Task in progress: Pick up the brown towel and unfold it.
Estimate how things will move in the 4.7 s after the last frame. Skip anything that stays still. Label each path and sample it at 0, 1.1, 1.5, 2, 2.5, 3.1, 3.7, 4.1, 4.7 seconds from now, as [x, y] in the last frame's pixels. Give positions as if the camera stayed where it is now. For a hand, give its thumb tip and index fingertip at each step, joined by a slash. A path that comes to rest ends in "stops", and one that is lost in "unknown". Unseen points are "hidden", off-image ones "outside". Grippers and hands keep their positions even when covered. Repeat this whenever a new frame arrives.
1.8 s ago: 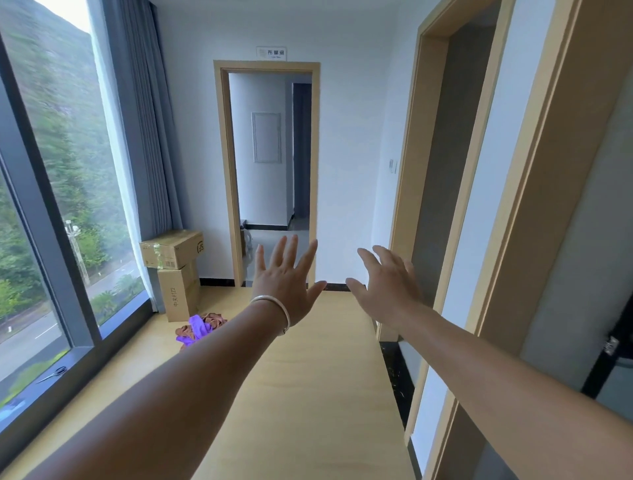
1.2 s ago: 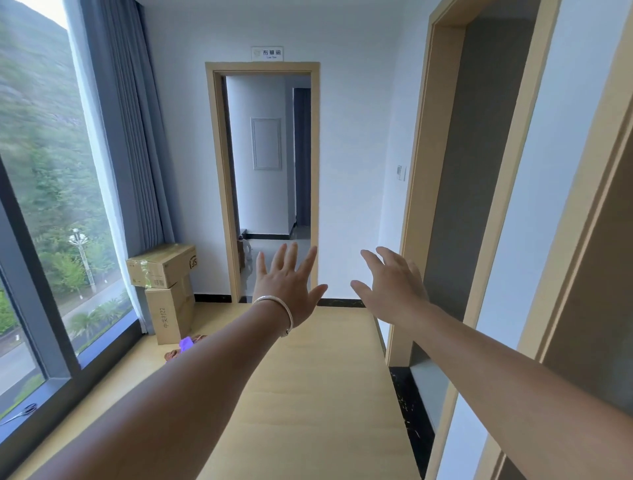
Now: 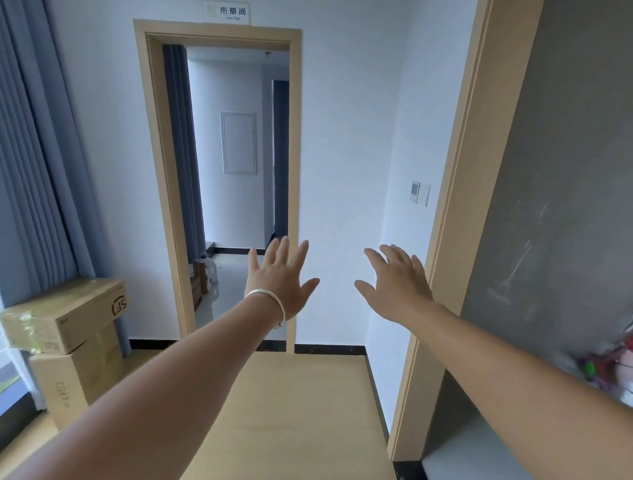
left hand: [316, 275]/[304, 237] [325, 217]/[319, 200] [317, 214]/[312, 201] [258, 210]/[250, 200] [153, 253]/[134, 245] [108, 337]/[82, 343] [121, 430]/[100, 444] [141, 450]/[122, 462] [114, 471]/[113, 474]
right hand: [359, 277]/[369, 247] [349, 215]/[353, 201] [337, 211]/[340, 200] [280, 205]/[280, 196] [179, 238]/[171, 229] [122, 313]/[103, 311] [123, 398]/[102, 404] [135, 427]/[116, 438] [119, 426]/[112, 433]

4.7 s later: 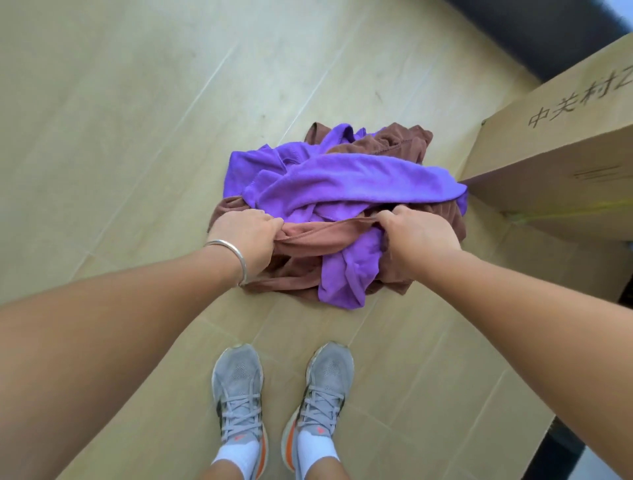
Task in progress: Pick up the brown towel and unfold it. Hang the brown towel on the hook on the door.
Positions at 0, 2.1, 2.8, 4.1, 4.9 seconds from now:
brown towel: [316, 239] outside hidden outside [77, 382]

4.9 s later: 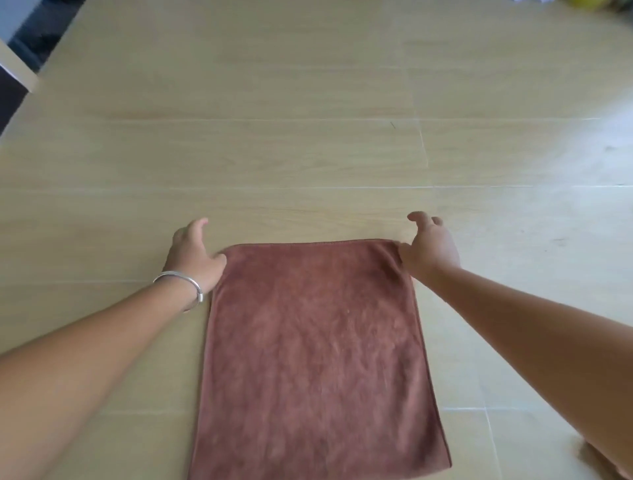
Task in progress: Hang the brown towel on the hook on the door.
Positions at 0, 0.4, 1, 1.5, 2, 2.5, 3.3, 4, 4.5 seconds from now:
brown towel: [316, 356] [315, 347] [317, 279] [320, 267] hidden hidden hidden hidden hidden
left hand: [223, 258]/[211, 224] [263, 380]/[266, 335] [255, 394]/[254, 336] [202, 333]/[231, 313] unknown
right hand: [406, 245]/[408, 220] [364, 364]/[358, 325] [383, 385]/[375, 328] [456, 329]/[436, 321] unknown

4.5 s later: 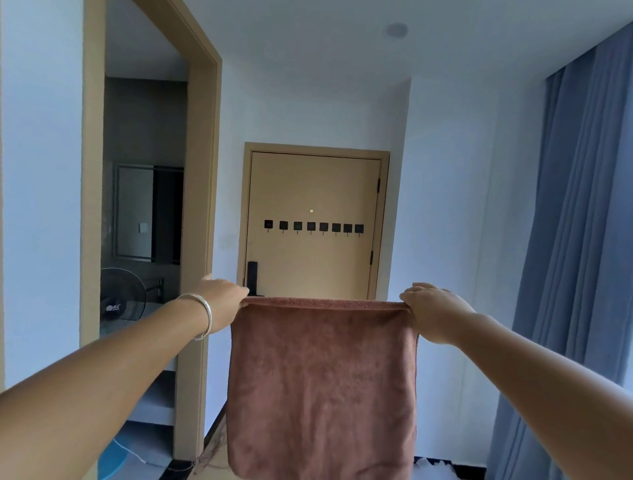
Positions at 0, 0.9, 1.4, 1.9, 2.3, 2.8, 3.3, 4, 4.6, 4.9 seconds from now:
brown towel: [322, 388] [330, 309] [330, 302] [298, 278] [275, 274] [268, 269] [266, 257] [258, 253] [254, 246] [257, 244]
left hand: [235, 292]/[234, 308] [265, 261]/[264, 269] [278, 264]/[274, 272] [259, 250]/[258, 255] [244, 249]/[240, 254] [237, 248]/[234, 252] [239, 239]/[235, 242] [237, 237]/[238, 239] [243, 235]/[247, 235] [251, 231]/[247, 234]
right hand: [414, 304]/[406, 312] [376, 269]/[374, 273] [371, 269]/[368, 273] [336, 254]/[335, 257] [313, 252]/[312, 256] [298, 252]/[297, 255] [295, 243]/[293, 246] [286, 239]/[283, 241] [281, 234]/[278, 236] [278, 232]/[274, 233]

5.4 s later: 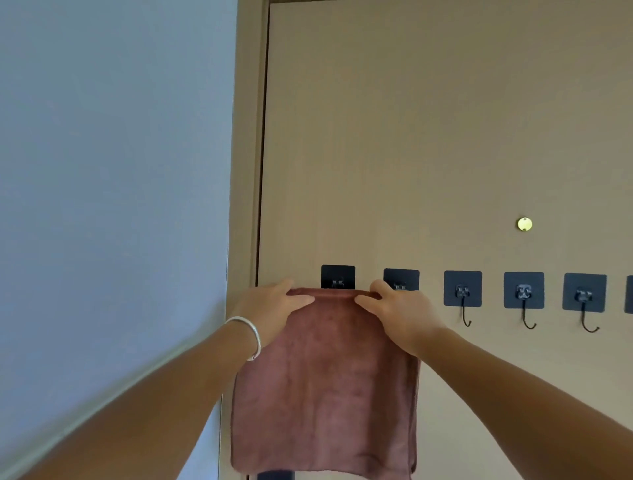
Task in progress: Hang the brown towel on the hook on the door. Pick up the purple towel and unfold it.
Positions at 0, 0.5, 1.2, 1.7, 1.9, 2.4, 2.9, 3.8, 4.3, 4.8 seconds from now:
brown towel: [325, 384] [337, 411] [347, 435] [347, 435] hidden hidden hidden hidden hidden hidden
left hand: [303, 304]/[293, 301] [318, 356]/[335, 352] [401, 303]/[393, 290] outside outside unknown
right hand: [381, 310]/[359, 294] [349, 363]/[345, 334] [518, 336]/[503, 307] outside unknown

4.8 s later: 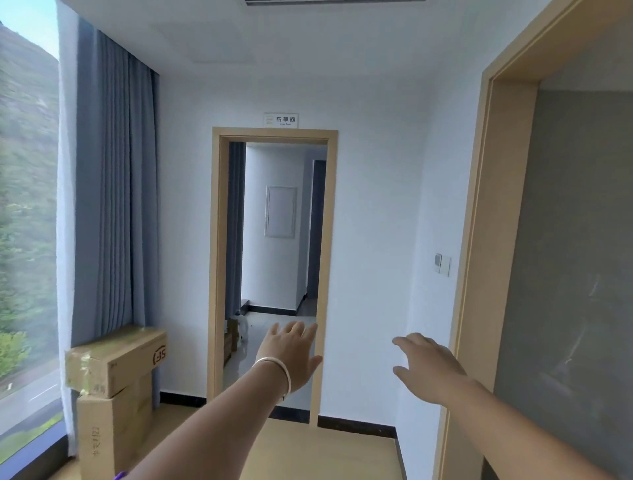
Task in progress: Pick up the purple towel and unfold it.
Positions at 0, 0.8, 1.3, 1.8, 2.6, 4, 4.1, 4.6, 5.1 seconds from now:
left hand: [321, 355]/[315, 320] [365, 313]/[359, 290] [380, 349]/[369, 326] [354, 319]/[346, 304] [327, 297]/[317, 287] [173, 362]/[150, 364] [167, 374]/[143, 378] [142, 411]/[118, 419] outside
right hand: [395, 361]/[393, 335] [399, 313]/[404, 300] [398, 350]/[400, 336] [368, 313]/[370, 303] [340, 293]/[338, 287] [190, 347]/[177, 343] [185, 358]/[171, 355] [159, 393]/[145, 393] [136, 450]/[117, 455]

